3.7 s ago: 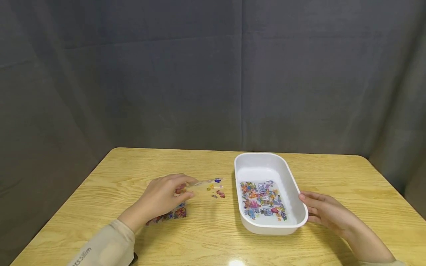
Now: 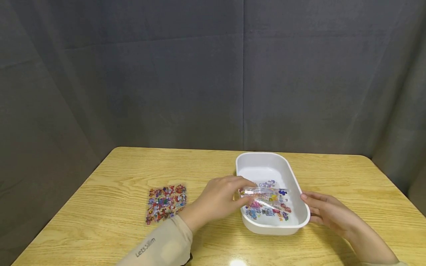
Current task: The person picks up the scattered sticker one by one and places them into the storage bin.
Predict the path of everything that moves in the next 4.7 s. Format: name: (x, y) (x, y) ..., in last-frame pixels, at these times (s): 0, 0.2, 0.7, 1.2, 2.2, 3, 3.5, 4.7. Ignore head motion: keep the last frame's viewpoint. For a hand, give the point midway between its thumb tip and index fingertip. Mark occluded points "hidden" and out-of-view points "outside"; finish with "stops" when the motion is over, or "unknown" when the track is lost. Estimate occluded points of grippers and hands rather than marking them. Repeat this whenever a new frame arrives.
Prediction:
left hand: (253, 189) (255, 190) (256, 193) (257, 196) (255, 195) (253, 194) (247, 192) (212, 193)

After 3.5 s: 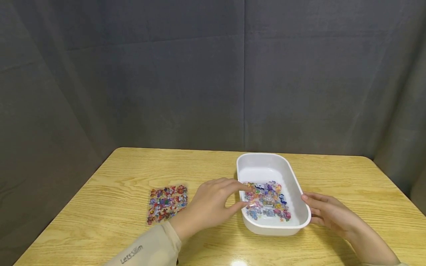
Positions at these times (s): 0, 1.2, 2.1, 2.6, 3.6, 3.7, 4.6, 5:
left hand: (248, 193) (212, 194) (191, 197) (182, 200) (170, 200) stops

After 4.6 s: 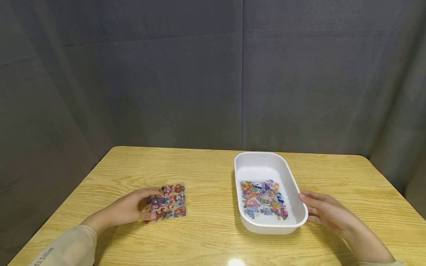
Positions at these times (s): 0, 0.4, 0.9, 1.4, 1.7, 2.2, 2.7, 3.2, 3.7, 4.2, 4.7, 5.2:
clear sticker sheet with brown and orange cartoon characters: (166, 202) (165, 203) (166, 203) (167, 203) (167, 202) (167, 199) (169, 196) (175, 189) (185, 187) (195, 183) (205, 181) (218, 181)
left hand: (165, 198) (165, 201) (164, 201) (164, 201) (164, 200) (164, 198) (167, 192) (172, 185) (180, 184) (189, 180) (199, 177) (211, 178)

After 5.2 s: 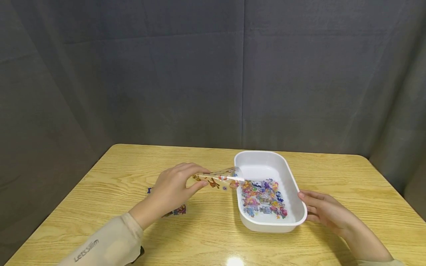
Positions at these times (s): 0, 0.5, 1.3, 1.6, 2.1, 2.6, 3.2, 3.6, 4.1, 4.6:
clear sticker sheet with brown and orange cartoon characters: (219, 179) (233, 180) (252, 186) (257, 190) (262, 193) (266, 198) (265, 200) (265, 201) (259, 188) (259, 188)
left hand: (211, 176) (222, 176) (239, 179) (245, 182) (252, 184) (257, 188) (256, 191) stops

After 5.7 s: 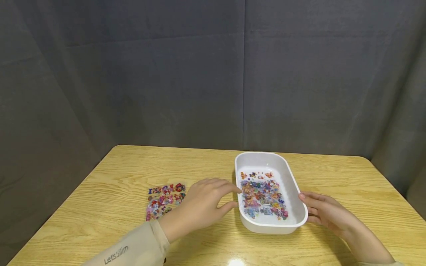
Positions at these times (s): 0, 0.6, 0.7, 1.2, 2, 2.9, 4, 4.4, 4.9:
left hand: (239, 194) (222, 196) (217, 198) (204, 205) (189, 207) (175, 203) (165, 199) (163, 200) (164, 202)

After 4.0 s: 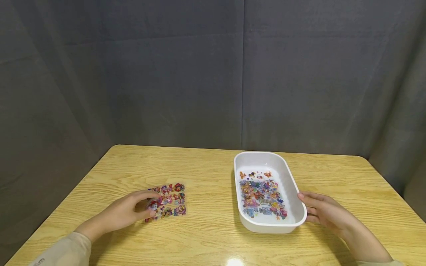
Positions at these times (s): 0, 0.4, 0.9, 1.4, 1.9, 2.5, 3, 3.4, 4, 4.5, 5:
clear sticker sheet with red and pink cartoon characters: (166, 202) (165, 202) (165, 202) (165, 201) (165, 203) (164, 195) (164, 192) (169, 190) (180, 188) (191, 186) (201, 187)
left hand: (164, 199) (162, 200) (163, 202) (163, 201) (163, 201) (160, 194) (161, 189) (165, 187) (177, 184) (188, 182) (196, 181)

